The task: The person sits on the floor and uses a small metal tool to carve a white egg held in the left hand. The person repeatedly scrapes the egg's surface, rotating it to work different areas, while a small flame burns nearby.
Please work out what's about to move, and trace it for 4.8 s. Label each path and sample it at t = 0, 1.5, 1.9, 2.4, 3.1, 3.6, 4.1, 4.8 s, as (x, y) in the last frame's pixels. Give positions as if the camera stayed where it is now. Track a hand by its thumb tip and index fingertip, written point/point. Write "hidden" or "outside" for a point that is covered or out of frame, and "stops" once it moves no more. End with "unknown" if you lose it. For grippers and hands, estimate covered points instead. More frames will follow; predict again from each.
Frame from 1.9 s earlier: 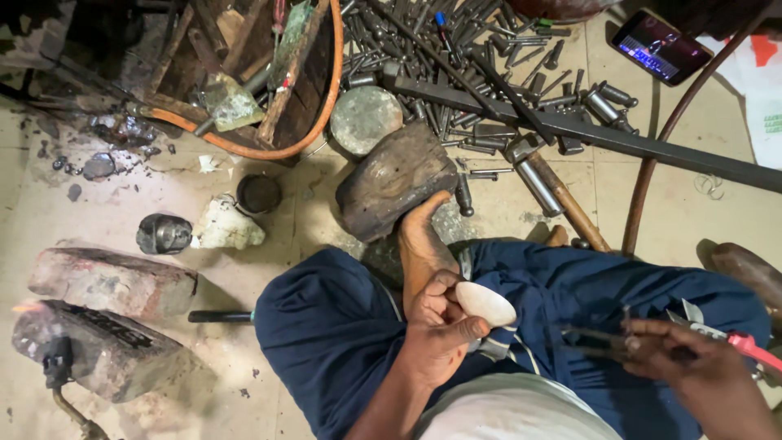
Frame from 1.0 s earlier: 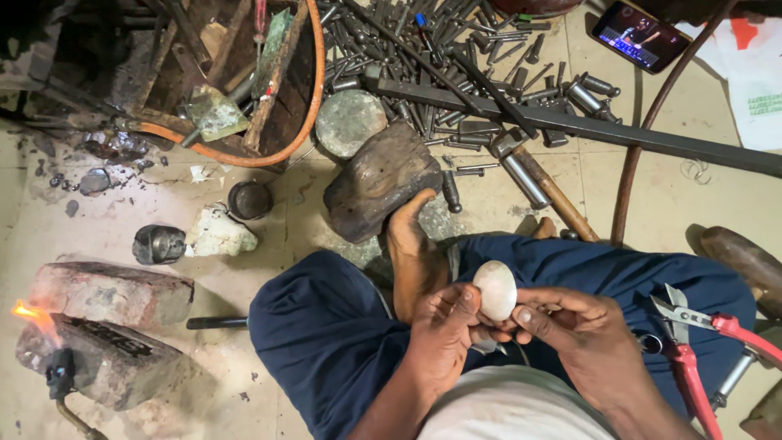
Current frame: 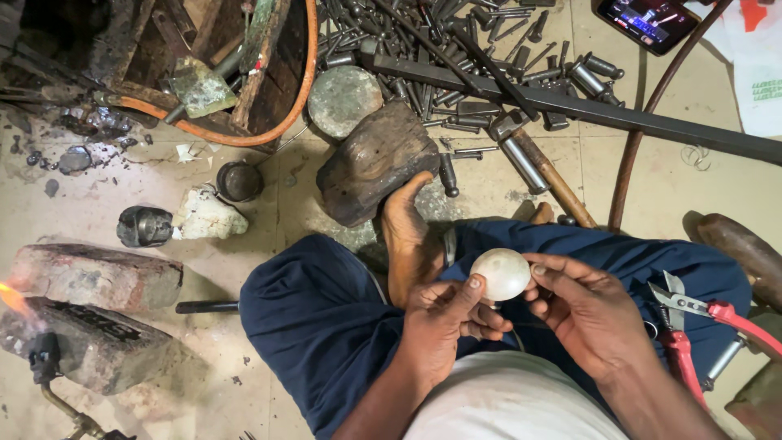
white egg-shaped piece: (500, 274) (497, 310) (497, 307) (502, 308) (471, 297) (452, 284) (439, 292) (435, 297)
red-handled metal snips: (696, 325) (696, 325) (696, 325) (696, 325) (696, 325) (695, 331) (688, 324) (694, 271)
left hand: (474, 279)/(491, 301) (503, 333)/(497, 316) (505, 334)/(502, 313) (495, 345)/(503, 313) (449, 278)/(473, 271) (422, 264)/(451, 265) (401, 268)/(445, 249) (397, 274)/(436, 248)
right hand: (540, 271)/(527, 262) (526, 313)/(515, 284) (502, 333)/(496, 282) (502, 345)/(496, 277) (576, 324)/(612, 261) (636, 353)/(680, 320) (641, 345)/(681, 316) (637, 337)/(674, 310)

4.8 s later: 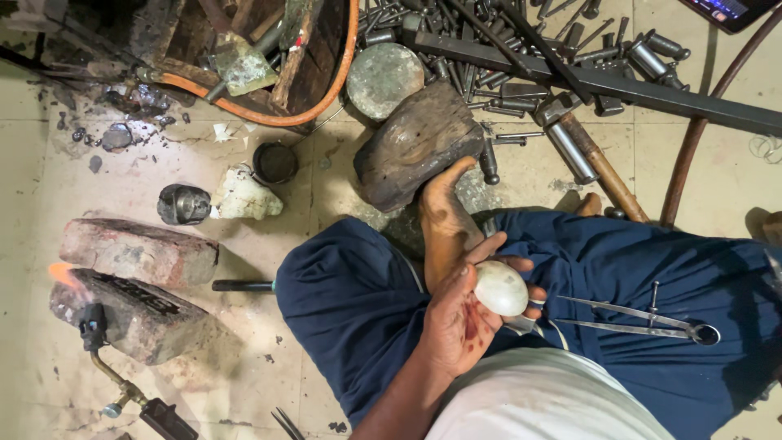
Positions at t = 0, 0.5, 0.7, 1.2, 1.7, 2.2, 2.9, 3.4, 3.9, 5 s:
white egg-shaped piece: (500, 288) (502, 295) (506, 298) (516, 310) (505, 308) (510, 315) (508, 304) (516, 304) (546, 299) (519, 297)
metal spring dividers: (641, 321) (641, 321) (641, 321) (641, 321) (641, 321) (641, 321) (641, 321) (641, 321) (641, 321) (622, 327)
red-handled metal snips: (777, 271) (779, 288) (780, 294) outside outside (763, 324) (749, 323) (752, 315) stops
left hand: (461, 263)/(500, 236) (449, 272)/(505, 248) (448, 273)/(514, 258) (508, 317)/(532, 290) (534, 323)/(535, 263) (524, 327)/(507, 244) (535, 318)/(527, 255) (533, 322)/(526, 257) (548, 349)/(530, 265) (507, 305)/(502, 306)
right hand: (699, 339)/(745, 313) (702, 342)/(747, 319) (698, 337)/(740, 315) (703, 338)/(745, 319) (708, 342)/(748, 327) (695, 331)/(733, 315) (668, 341)/(721, 301) (695, 315)/(699, 291) (563, 312)/(562, 254) (645, 343)/(660, 282)

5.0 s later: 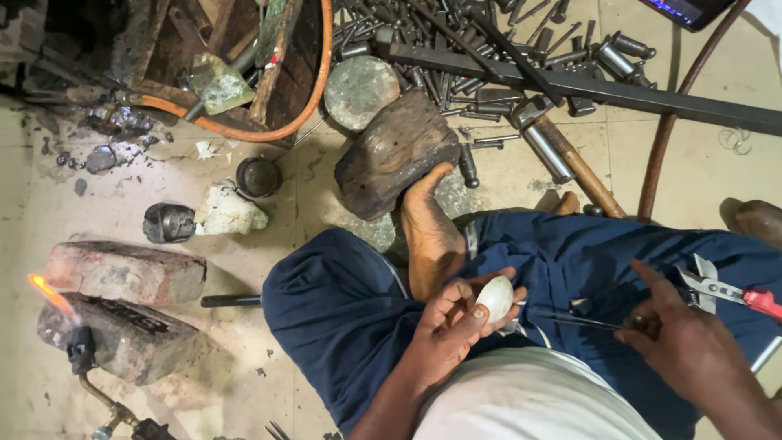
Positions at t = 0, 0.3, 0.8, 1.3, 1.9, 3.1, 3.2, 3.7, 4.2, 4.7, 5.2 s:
white egg-shaped piece: (494, 299) (499, 288) (501, 281) (501, 280) (491, 272) stops
metal spring dividers: (605, 324) (661, 315) (622, 311) (622, 306) (587, 311) (577, 311) (577, 311) (571, 311) (565, 310) (574, 305) (573, 302)
left hand: (482, 309)/(479, 310) (493, 297)/(492, 279) (503, 295)/(507, 281) (503, 295)/(501, 288) (493, 282)/(489, 271) (497, 288)/(496, 270) (497, 287)/(496, 270) (503, 286)/(496, 273) (501, 291)/(493, 275) stops
right hand: (627, 339)/(640, 277) (679, 333)/(674, 311) (646, 327)/(648, 299) (645, 319)/(655, 291) (609, 330)/(617, 303) (592, 328)/(600, 301) (591, 328)/(600, 301) (589, 327)/(598, 299) (574, 323)/(587, 297) (579, 313)/(585, 288) (583, 308)/(588, 288)

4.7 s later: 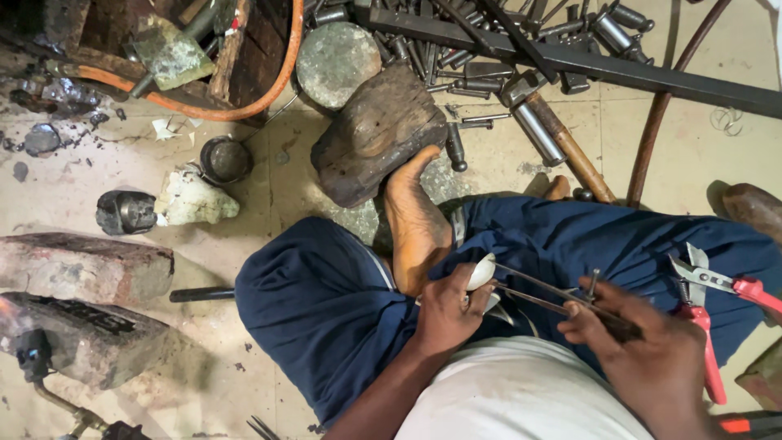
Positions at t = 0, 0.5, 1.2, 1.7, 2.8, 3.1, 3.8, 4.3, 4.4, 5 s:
metal spring dividers: (568, 303) (566, 298) (563, 308) (565, 310) (561, 306) (567, 298) (568, 293) (554, 309) (550, 316) (567, 297)
left hand: (492, 285)/(480, 268) (489, 283)/(479, 266) (488, 285)/(481, 268) (488, 285)/(481, 270) (488, 286)/(481, 270) (489, 285)/(480, 270) (489, 286)/(478, 271) (489, 287)/(479, 270) (486, 286)/(478, 268) (490, 287)/(469, 244)
right hand: (573, 312)/(580, 285) (576, 305)/(581, 283) (582, 304)/(585, 298) (584, 306)/(584, 296) (570, 312)/(580, 288) (578, 300)/(581, 282) (582, 288)/(582, 278) (568, 318)/(577, 295) (559, 327)/(575, 304) (589, 295)/(584, 288)

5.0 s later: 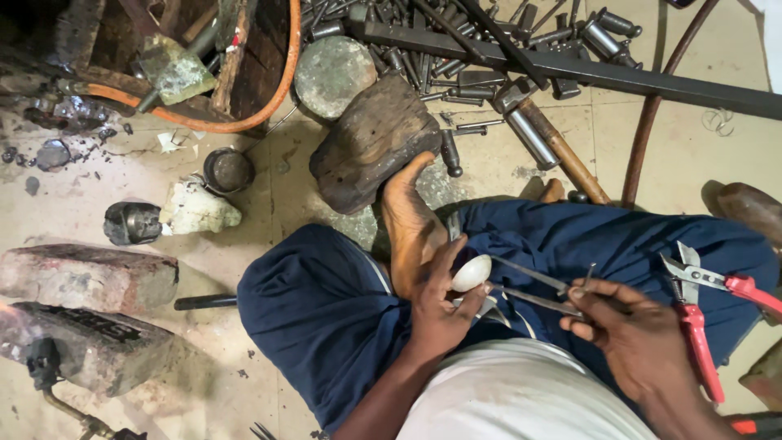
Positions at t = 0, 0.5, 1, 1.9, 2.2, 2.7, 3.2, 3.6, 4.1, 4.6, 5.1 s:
white egg-shaped piece: (472, 273) (479, 248) (466, 259) (465, 260) (471, 266) (470, 266) (472, 267) (472, 268) (472, 269) (475, 261) (482, 255)
metal spring dividers: (562, 297) (601, 286) (554, 291) (547, 295) (546, 292) (535, 291) (544, 287) (560, 273) (552, 284) (605, 269) (572, 285)
left hand: (483, 288)/(462, 246) (479, 266)/(464, 234) (476, 272)/(462, 237) (482, 274)/(473, 251) (486, 278)/(471, 254) (476, 277)/(468, 254) (485, 280)/(470, 256) (484, 281)/(471, 259) (485, 282)/(471, 262) (489, 273)/(478, 247) (491, 271)/(483, 250)
right hand: (583, 295)/(579, 287) (620, 295)/(628, 275) (574, 304)/(576, 278) (564, 307)/(567, 280) (558, 299)/(563, 268) (540, 299)/(547, 276) (553, 292)/(559, 266) (571, 275)/(575, 258) (562, 287)/(568, 262) (621, 274)/(629, 257) (590, 297)/(595, 274)

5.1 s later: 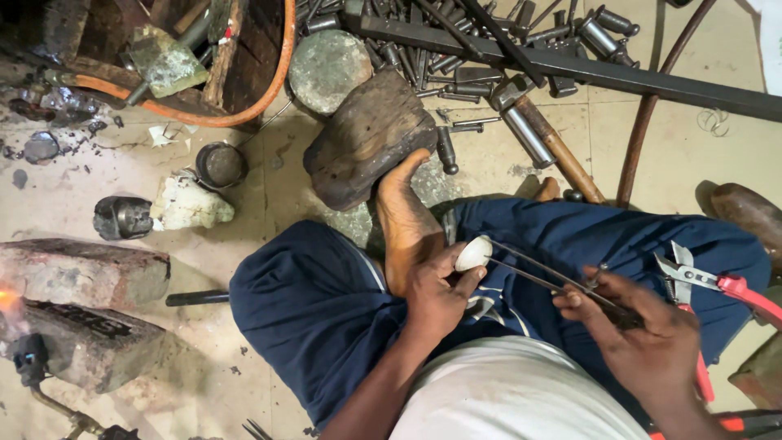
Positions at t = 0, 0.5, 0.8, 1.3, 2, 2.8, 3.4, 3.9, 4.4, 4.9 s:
metal spring dividers: (563, 285) (554, 290) (552, 290) (550, 291) (547, 286) (547, 285) (551, 286) (539, 289) (540, 276) (539, 279)
right hand: (580, 297)/(586, 274) (572, 302)/(577, 277) (570, 302)/(574, 279) (567, 302)/(572, 275) (564, 298)/(569, 273) (561, 296)/(569, 270) (563, 296)/(571, 273) (551, 299)/(558, 278) (548, 278)/(558, 253) (549, 287)/(556, 261)

